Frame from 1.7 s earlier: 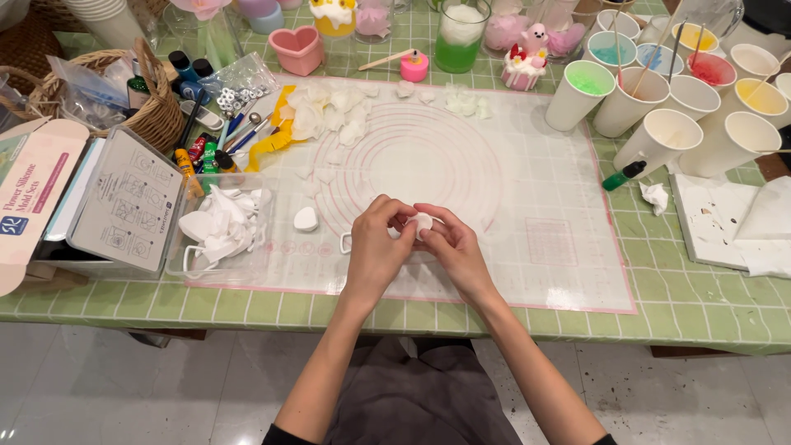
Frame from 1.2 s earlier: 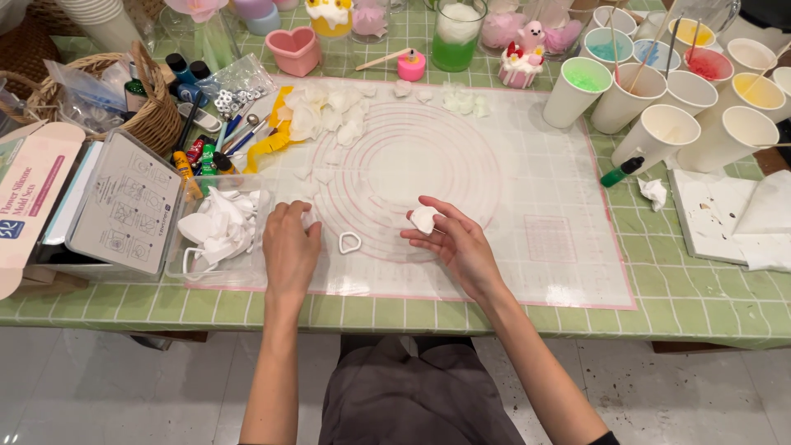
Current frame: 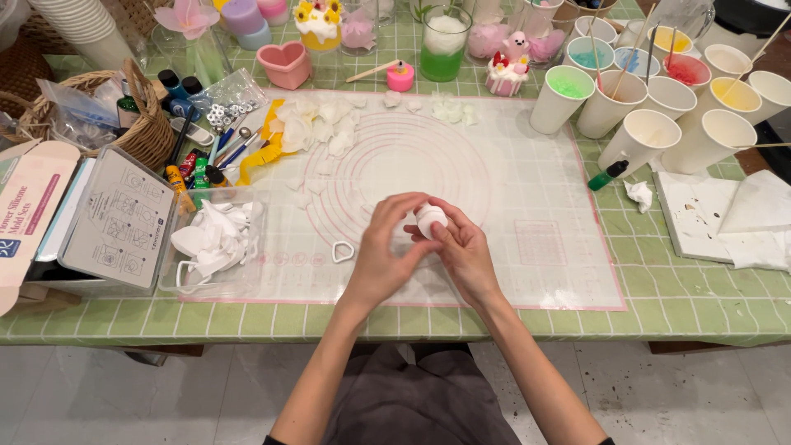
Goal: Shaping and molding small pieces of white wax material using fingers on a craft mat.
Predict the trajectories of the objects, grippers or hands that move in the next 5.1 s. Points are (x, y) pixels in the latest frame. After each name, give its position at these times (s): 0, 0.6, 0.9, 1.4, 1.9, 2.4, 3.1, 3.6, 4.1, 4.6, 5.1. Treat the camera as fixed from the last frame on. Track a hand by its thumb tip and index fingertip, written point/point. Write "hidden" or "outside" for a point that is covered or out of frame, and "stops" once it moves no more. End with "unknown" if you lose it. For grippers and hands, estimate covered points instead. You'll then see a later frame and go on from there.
white concave petal mold half: (431, 227) (432, 231) (427, 232) (426, 230) (424, 223) (434, 220) (448, 222) stops
white domed petal mold half: (430, 216) (432, 223) (426, 224) (425, 221) (423, 215) (423, 221) (387, 206) (414, 233) (409, 238) (405, 234) (400, 231)
left hand: (436, 249)/(430, 199) (433, 230)/(432, 214) (426, 231)/(429, 217) (431, 242)/(427, 207) (427, 223)/(426, 213) (429, 229)/(427, 206) (386, 201)/(392, 185) (439, 227)/(446, 213) (432, 236)/(437, 228) (435, 243)/(437, 235) (431, 235)/(431, 229)
right hand: (433, 224)/(426, 199) (429, 232)/(430, 216) (427, 233)/(423, 215) (441, 236)/(437, 205) (436, 225)/(432, 212) (439, 228)/(431, 205) (464, 221)/(445, 204) (458, 226)/(440, 216) (453, 233)/(443, 215) (446, 243)/(443, 227) (450, 237)/(441, 203)

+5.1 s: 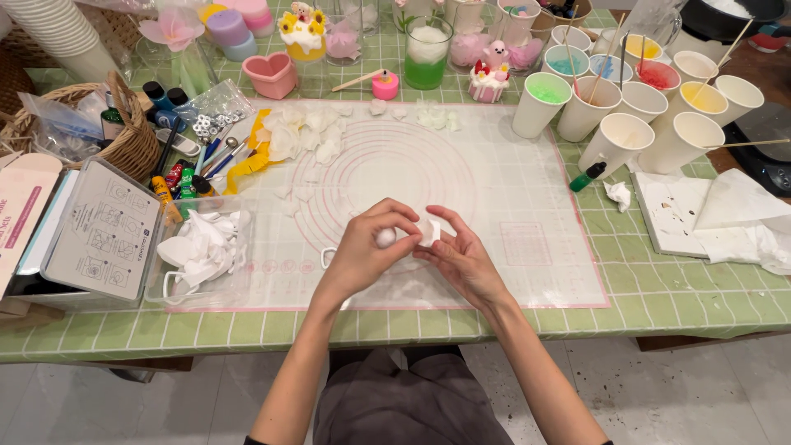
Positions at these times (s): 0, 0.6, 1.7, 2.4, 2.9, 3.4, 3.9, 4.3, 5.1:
white concave petal mold half: (431, 232) (432, 246) (448, 241) (443, 248) (441, 251) (441, 251) (442, 249) (445, 248) (460, 242)
white domed petal mold half: (386, 236) hidden (380, 227) (377, 229) (379, 229) (378, 230) (378, 231) (368, 229) hidden
thin white wax petal: (423, 230) (416, 218) (415, 226) (413, 222) (412, 218) (410, 218) (411, 219) (415, 217) (335, 155)
left hand: (416, 240)/(416, 234) (417, 232)/(416, 223) (411, 222)/(410, 221) (409, 218)/(406, 222) (412, 220)/(405, 221) (410, 220)/(405, 224) (411, 221)/(405, 223) (408, 220)/(402, 210) (331, 162)/(322, 164)
right hand: (435, 242)/(426, 209) (429, 227)/(412, 223) (424, 234)/(417, 234) (416, 236)/(423, 226) (416, 231)/(418, 227) (415, 231)/(417, 226) (415, 232)/(416, 225) (420, 230)/(423, 226) (434, 229)/(427, 229)

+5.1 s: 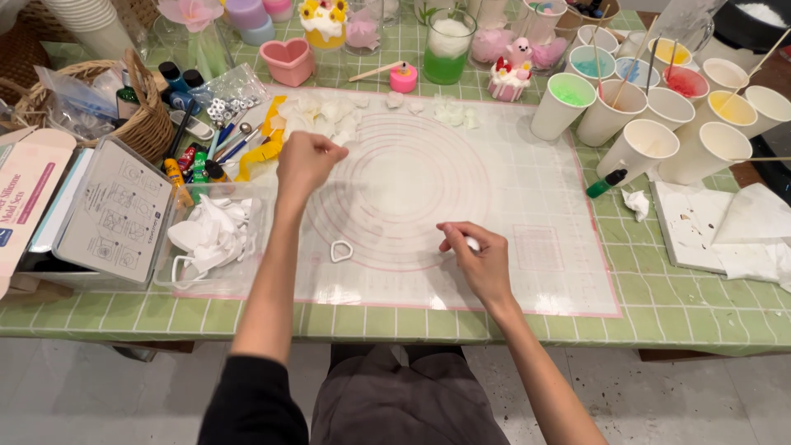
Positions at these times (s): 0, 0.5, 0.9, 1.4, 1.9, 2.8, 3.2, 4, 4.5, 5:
white concave petal mold half: (472, 244) (481, 248) (479, 248) (496, 244) (474, 246) hidden hidden (451, 243) stops
white petal outline cutter: (341, 251) (341, 251) (341, 251) (339, 253) (399, 231) (410, 230) (408, 230) (417, 230) (424, 230) (408, 207)
thin white wax petal: (350, 147) (360, 145) (367, 144) stops
left hand: (344, 154)/(336, 156) (360, 139)/(355, 129) (320, 175)/(323, 161) (330, 271)/(346, 248) (405, 248)/(405, 225) (404, 238)/(408, 223) (405, 238)/(402, 226) (413, 238)/(411, 225) (420, 243)/(414, 228) (408, 216)/(399, 204)
right hand: (447, 229)/(439, 227) (457, 234)/(448, 235) (456, 234)/(446, 234) (472, 228)/(462, 229) (449, 240)/(445, 228) (415, 241)/(418, 228) (412, 241)/(416, 234) (422, 256)/(431, 225) (424, 255)/(431, 228) (428, 250)/(434, 226)

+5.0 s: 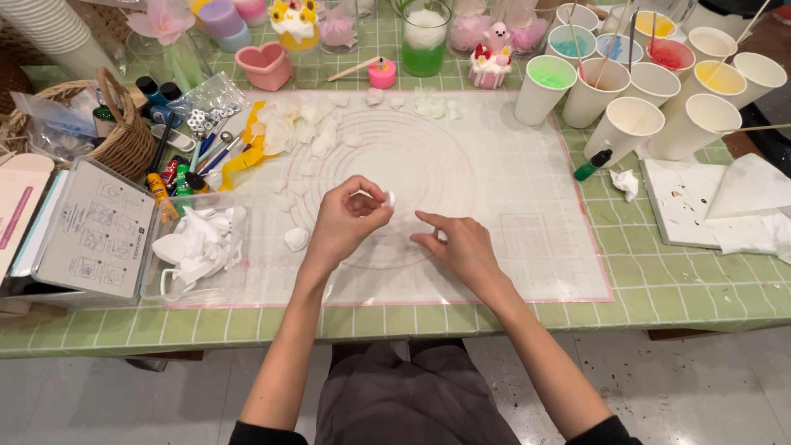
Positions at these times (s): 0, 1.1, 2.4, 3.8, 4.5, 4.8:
white concave petal mold half: (441, 235) (448, 229) (425, 241) (406, 227) (404, 237) (404, 237)
white petal outline cutter: (387, 199) (412, 210) hidden (314, 263) stops
thin white wax petal: (386, 199) (413, 211) (383, 241) (404, 225) (404, 234) (404, 234)
left hand: (390, 208)/(380, 197) (406, 220)/(411, 211) (377, 252)/(377, 245) (399, 225)/(395, 224) (371, 232)/(369, 225) (298, 251)/(294, 226)
right hand: (415, 241)/(420, 215) (418, 222)/(419, 194) (395, 243)/(390, 236) (411, 231)/(404, 214) (408, 244)/(402, 224) (412, 238)/(402, 221)

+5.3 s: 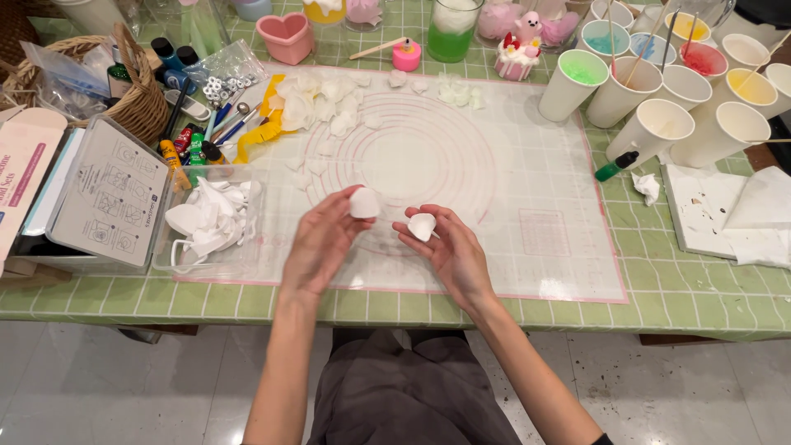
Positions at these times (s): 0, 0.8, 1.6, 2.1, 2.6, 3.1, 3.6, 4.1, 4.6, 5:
white concave petal mold half: (421, 226) (429, 232) (432, 234) (433, 228) (433, 216) (442, 210) (438, 213) (432, 223) (436, 226) (437, 232)
white domed petal mold half: (363, 203) (424, 227) (432, 224) (432, 220) (431, 208) (430, 209) (318, 218) (309, 224) stops
thin white wax petal: (421, 225) hidden hidden hidden hidden hidden (437, 212) (430, 221) (432, 224) (423, 215)
left hand: (347, 205)/(359, 189) (422, 229)/(422, 218) (425, 240)/(428, 218) (427, 235)/(429, 219) (433, 220)/(431, 206) (426, 206)/(416, 185) (335, 221)/(323, 202) (430, 243)/(427, 233) (424, 229)/(420, 224) (419, 220)/(416, 214)
right hand: (444, 215)/(420, 208) (451, 215)/(425, 210) (436, 242)/(431, 207) (438, 227)/(433, 215) (437, 221)/(434, 201) (444, 214)/(439, 192) (457, 211)/(431, 198) (446, 221)/(423, 210) (452, 217)/(422, 213) (450, 212)/(424, 215)

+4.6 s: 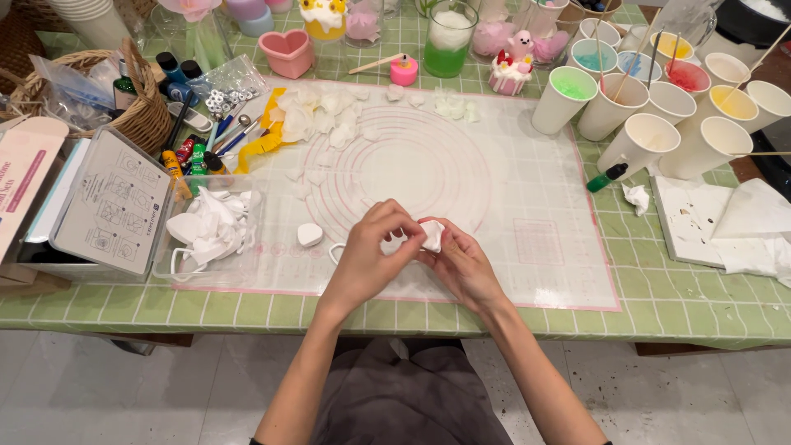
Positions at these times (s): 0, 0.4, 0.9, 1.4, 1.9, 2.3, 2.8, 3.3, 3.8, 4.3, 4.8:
white concave petal mold half: (431, 236) (433, 243) (454, 240) (449, 256) (452, 257) (450, 251) (464, 247) (478, 233) (484, 224) (454, 210) (426, 194)
white petal outline cutter: (336, 253) (336, 253) (336, 253) (336, 253) (336, 253) (336, 253) (336, 253) (336, 253) (346, 249) (379, 184) (391, 182)
thin white wax petal: (428, 234) (420, 225) (419, 224) (418, 229) (418, 227) (365, 193) (338, 162) (341, 165) (341, 165) hidden hidden
left hand: (421, 239)/(417, 235) (416, 230)/(412, 225) (417, 226)/(409, 229) (414, 226)/(407, 233) (417, 229)/(409, 231) (364, 190)/(356, 192) (335, 157)/(320, 149) (317, 241)/(316, 219) (340, 269)/(342, 246) (378, 202)/(382, 185) (385, 194)/(387, 178)
right hand: (447, 227)/(418, 224) (445, 223)/(420, 226) (431, 231)/(423, 230) (425, 241)/(425, 236) (423, 241)/(429, 237) (424, 246)/(427, 234) (443, 238)/(440, 228) (456, 222)/(452, 211) (463, 218)/(460, 205) (433, 208)/(427, 199) (407, 193)/(401, 184)

